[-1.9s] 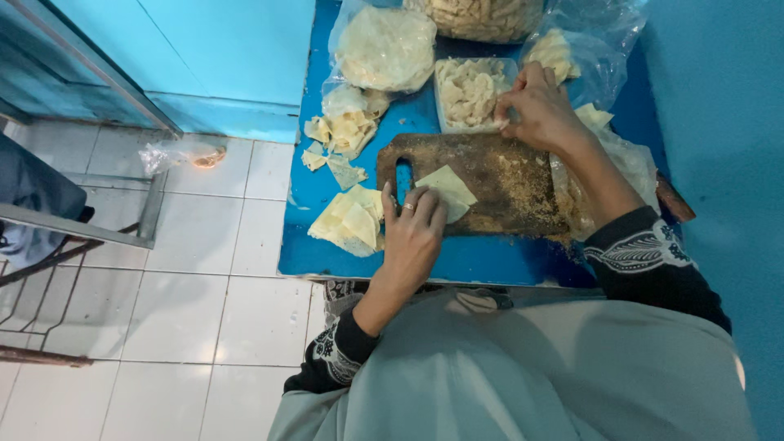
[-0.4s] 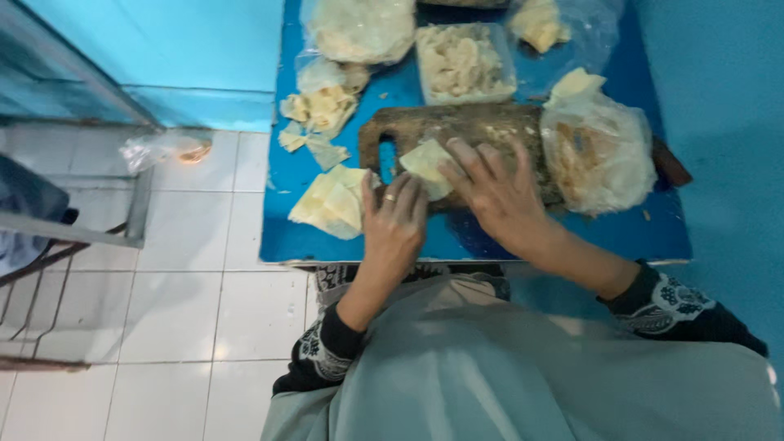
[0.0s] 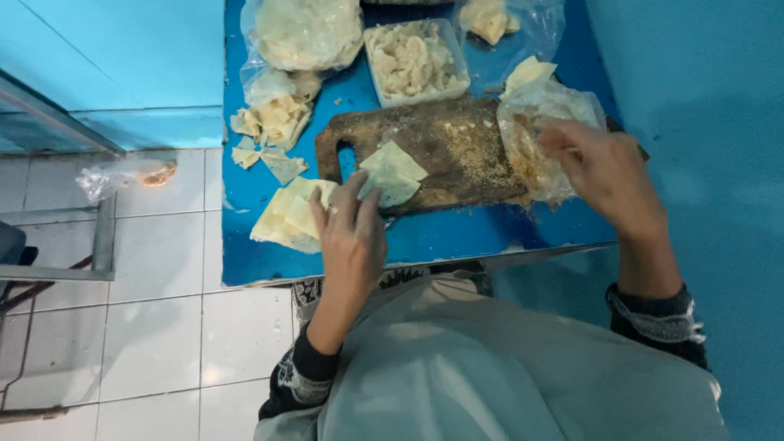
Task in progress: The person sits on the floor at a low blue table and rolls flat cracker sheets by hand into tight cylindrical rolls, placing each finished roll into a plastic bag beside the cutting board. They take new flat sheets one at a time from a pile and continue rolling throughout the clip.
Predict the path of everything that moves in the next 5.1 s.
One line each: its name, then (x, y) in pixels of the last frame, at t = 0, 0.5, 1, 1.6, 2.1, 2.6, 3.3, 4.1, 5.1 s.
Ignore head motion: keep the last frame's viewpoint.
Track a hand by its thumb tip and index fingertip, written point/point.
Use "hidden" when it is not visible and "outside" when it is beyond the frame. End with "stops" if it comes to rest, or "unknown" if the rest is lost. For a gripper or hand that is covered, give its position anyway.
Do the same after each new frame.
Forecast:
left hand: (370, 213)/(374, 190) (376, 225)/(371, 210) (376, 225)/(370, 211) (376, 208)/(362, 195) (379, 202)/(372, 199) (390, 202)/(386, 188) (389, 200)/(384, 189) (388, 186)/(380, 178) (386, 183)/(382, 180)
right hand: (550, 150)/(540, 124) (561, 162)/(569, 148) (554, 183)/(559, 156) (538, 149)/(546, 132) (412, 187)/(415, 169) (429, 188)/(433, 173) (414, 189)/(412, 178) stops

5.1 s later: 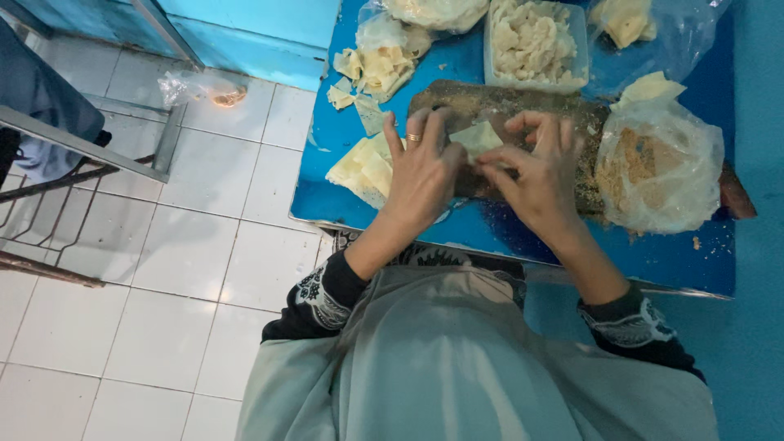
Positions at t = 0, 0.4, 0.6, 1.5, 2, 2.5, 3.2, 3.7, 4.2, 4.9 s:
pale yellow cracker sheet: (475, 142) (472, 139) (470, 139) (474, 142) (565, 63) hidden hidden hidden hidden hidden
thin translucent cracker sheet: (491, 142) (491, 142) (491, 142) (491, 142) (491, 142) (491, 142) (499, 137) (475, 129) (490, 122) (497, 132)
left hand: (458, 160)/(456, 156) (460, 162)/(464, 150) (459, 162)/(461, 147) (456, 166)/(455, 126) (454, 164)/(442, 133) (455, 154)/(454, 140) (462, 173)/(464, 162) (438, 184)/(445, 164) (450, 178)/(457, 157) (461, 174)/(461, 156)
right hand: (480, 171)/(488, 160) (482, 161)/(489, 147) (479, 156)/(485, 149) (480, 147)/(488, 129) (575, 46)/(572, 32) outside (629, 166)/(642, 155) (475, 185)/(470, 171) (500, 187)/(509, 168) (514, 167)/(512, 150)

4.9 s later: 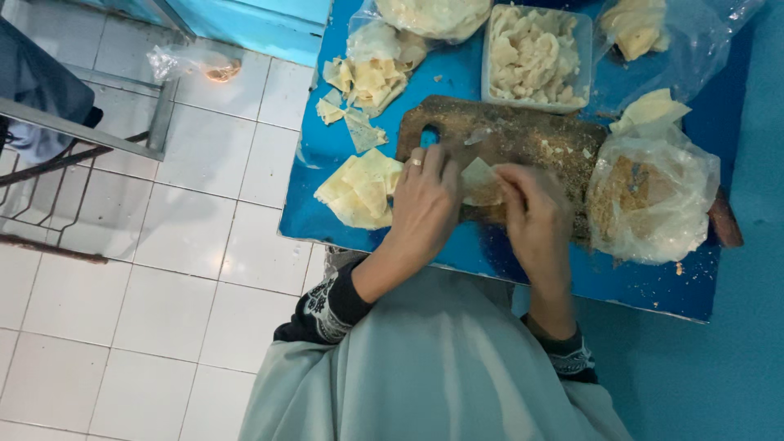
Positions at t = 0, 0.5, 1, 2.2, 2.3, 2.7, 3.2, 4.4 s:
left hand: (453, 187)/(454, 170) (449, 199)/(449, 190) (455, 199)/(472, 173) (470, 194)/(474, 180) (472, 196)/(473, 180) (463, 209)/(466, 193) (461, 200)/(463, 187) (463, 201)/(461, 192)
right hand: (507, 184)/(506, 168) (500, 202)/(512, 181) (507, 193)/(520, 181) (503, 193)/(506, 180) (507, 193)/(508, 176) (495, 197)/(498, 181) (488, 208)/(487, 190) (480, 204)/(487, 196)

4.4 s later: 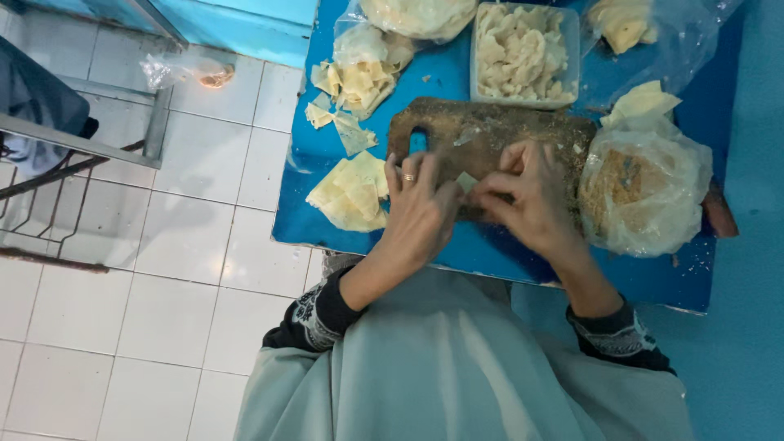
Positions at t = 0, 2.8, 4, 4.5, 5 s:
pale yellow cracker sheet: hidden hidden (523, 164) (466, 163) (479, 175)
left hand: (457, 200)/(455, 191) (351, 189)/(338, 169) (403, 192)/(382, 156) (452, 183)/(461, 177) (459, 187)/(461, 175)
right hand: (474, 202)/(481, 194) (471, 44)/(470, 7) (541, 163)/(548, 129) (471, 197)/(482, 183) (490, 184)/(487, 179)

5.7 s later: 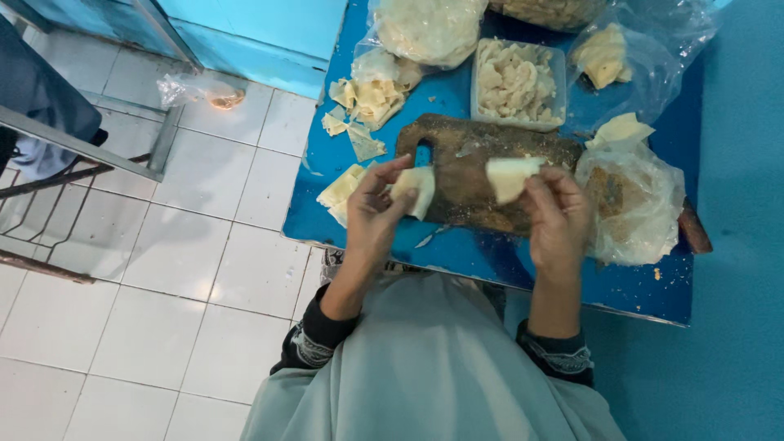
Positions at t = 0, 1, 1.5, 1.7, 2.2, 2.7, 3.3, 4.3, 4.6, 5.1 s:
pale yellow cracker sheet: (511, 178) (463, 174) (468, 175) (469, 175) (471, 177) (468, 176) (461, 178) stops
thin pale cracker sheet: (415, 190) (467, 203) (470, 197) stops
left hand: (415, 190)/(408, 160) (451, 195)/(458, 168) (455, 205)/(460, 191) (455, 206)/(460, 192) (458, 210)/(462, 193) (457, 212)/(460, 192) (449, 210)/(452, 193) (433, 204)/(450, 179) (437, 216)/(446, 197) (428, 206)/(432, 185)
right hand: (534, 177)/(535, 171) (473, 188)/(482, 157) (512, 136)/(511, 109) (508, 123)/(508, 110) (510, 172)/(497, 152) (511, 165)/(472, 138) (491, 200)/(464, 170) (598, 203)/(613, 179) (590, 211)/(601, 181) (596, 215)/(602, 194)

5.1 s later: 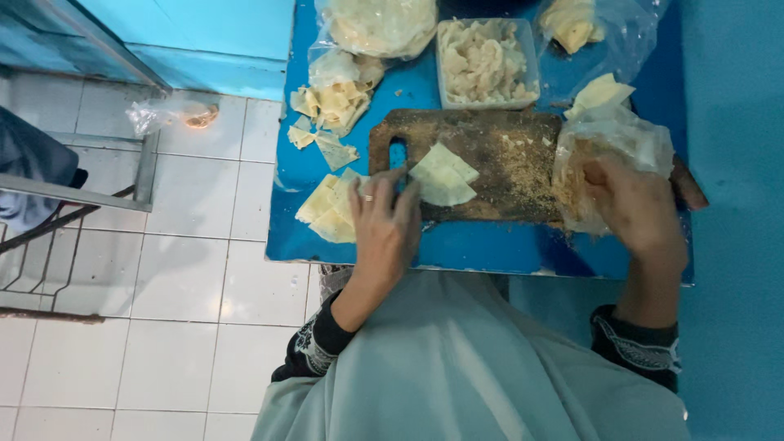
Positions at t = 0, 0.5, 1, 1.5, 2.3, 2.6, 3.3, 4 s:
left hand: (414, 204)/(415, 182) (416, 197)/(406, 188) (422, 191)/(417, 189) (428, 192)/(434, 164) (435, 195)/(434, 176) (436, 193)/(435, 177) (429, 201)/(425, 194) (434, 186)/(427, 178)
right hand: (589, 186)/(592, 163) (586, 162)/(599, 145) (458, 188)/(447, 171) (468, 193)/(475, 187) (463, 199)/(474, 194) (473, 198)/(477, 182) (455, 205)/(457, 188) (454, 189)/(457, 175)

